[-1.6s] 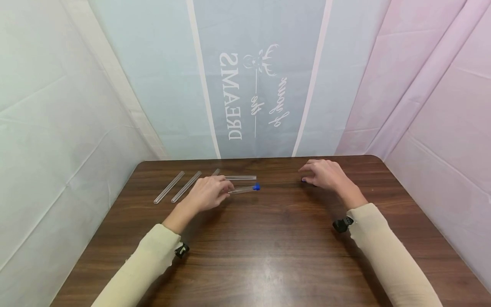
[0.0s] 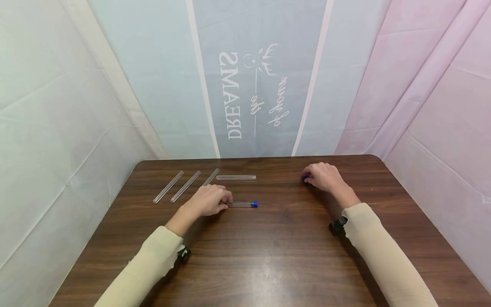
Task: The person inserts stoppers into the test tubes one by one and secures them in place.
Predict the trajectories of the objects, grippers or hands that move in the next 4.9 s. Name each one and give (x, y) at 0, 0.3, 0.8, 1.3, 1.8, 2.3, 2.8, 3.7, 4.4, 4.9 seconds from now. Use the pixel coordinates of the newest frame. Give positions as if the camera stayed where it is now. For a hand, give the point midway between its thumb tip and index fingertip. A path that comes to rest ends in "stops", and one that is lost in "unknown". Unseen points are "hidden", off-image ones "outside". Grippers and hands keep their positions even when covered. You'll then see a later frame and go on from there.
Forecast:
left hand: (231, 207) (231, 207) (231, 208) (232, 207) (233, 203) (232, 195) (232, 186) (233, 182) (236, 178) (238, 180)

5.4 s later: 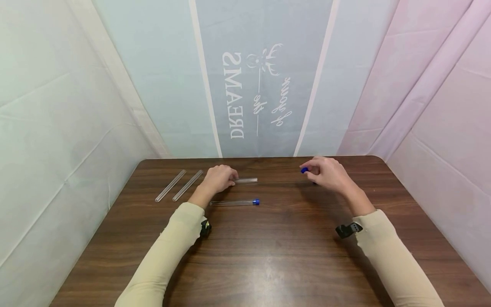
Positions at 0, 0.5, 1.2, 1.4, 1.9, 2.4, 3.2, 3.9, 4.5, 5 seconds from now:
clear test tube: (238, 181) (237, 179) (235, 174) (233, 174) (232, 175) (229, 179) (227, 182) (233, 183) (240, 183) (246, 184)
blue stopper: (305, 170) (305, 166) (307, 160) (308, 158) (307, 157) (304, 161) (301, 164) (294, 169) (286, 173) (281, 176)
left hand: (238, 182) (238, 181) (235, 176) (233, 176) (231, 177) (229, 181) (228, 185) (234, 186) (241, 185) (247, 186)
right hand: (309, 171) (309, 168) (311, 162) (311, 160) (311, 160) (309, 163) (306, 167) (299, 171) (292, 175) (288, 179)

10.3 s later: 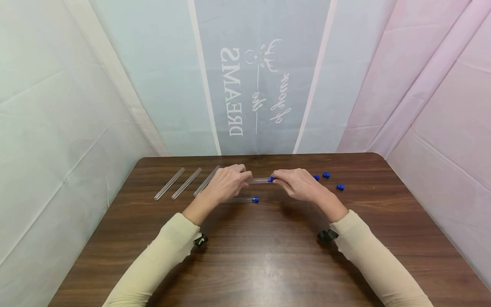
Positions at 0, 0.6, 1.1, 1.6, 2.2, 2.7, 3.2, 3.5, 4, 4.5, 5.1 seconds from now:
clear test tube: (250, 182) (250, 180) (250, 183) (251, 180) (251, 181) (250, 183) (252, 180) (253, 178) (251, 179) (244, 178) (232, 179)
blue stopper: (271, 179) (271, 177) (271, 178) (271, 175) (273, 176) (270, 179) (273, 175) (275, 174) (273, 175) (265, 174) (252, 175)
left hand: (252, 182) (252, 182) (253, 184) (252, 182) (252, 183) (251, 184) (254, 181) (251, 180) (249, 181) (241, 180) (229, 182)
right hand: (278, 183) (278, 182) (278, 182) (279, 179) (278, 181) (277, 185) (279, 180) (282, 179) (282, 178) (297, 173) (310, 171)

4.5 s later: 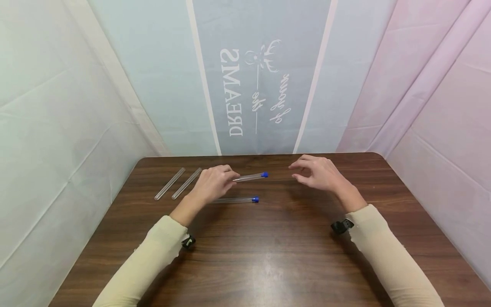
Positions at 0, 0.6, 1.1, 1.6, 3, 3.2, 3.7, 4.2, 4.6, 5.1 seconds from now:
clear test tube: (244, 178) (232, 180) (230, 176) (232, 179) (229, 190) (229, 190) (229, 190) (228, 190) stops
blue stopper: (265, 175) (252, 175) (250, 171) (253, 177) (250, 189) (250, 189) (250, 189) (250, 189) (250, 192) (250, 192)
left hand: (241, 181) (229, 182) (228, 178) (230, 183) (229, 191) (229, 191) (229, 191) (228, 190) (225, 186) (218, 181)
right hand: (296, 173) (310, 171) (313, 166) (316, 167) (320, 179) (321, 179) (320, 179) (320, 178) (322, 174) (324, 173)

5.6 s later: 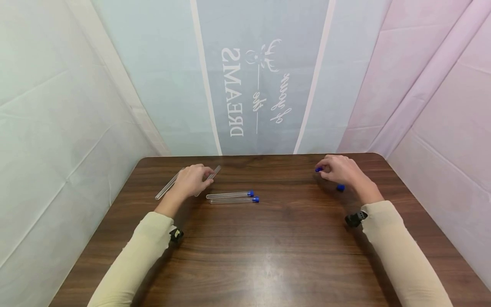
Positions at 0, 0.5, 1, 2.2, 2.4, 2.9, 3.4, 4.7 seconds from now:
clear test tube: (209, 179) (208, 178) (208, 179) (207, 174) (206, 173) (208, 171) (209, 171) (218, 175)
blue stopper: (318, 169) (316, 172) (316, 173) (318, 163) (318, 161) (319, 157) (315, 158) (307, 163)
right hand: (323, 172) (322, 175) (321, 174) (323, 166) (324, 163) (324, 161) (321, 160) (312, 164)

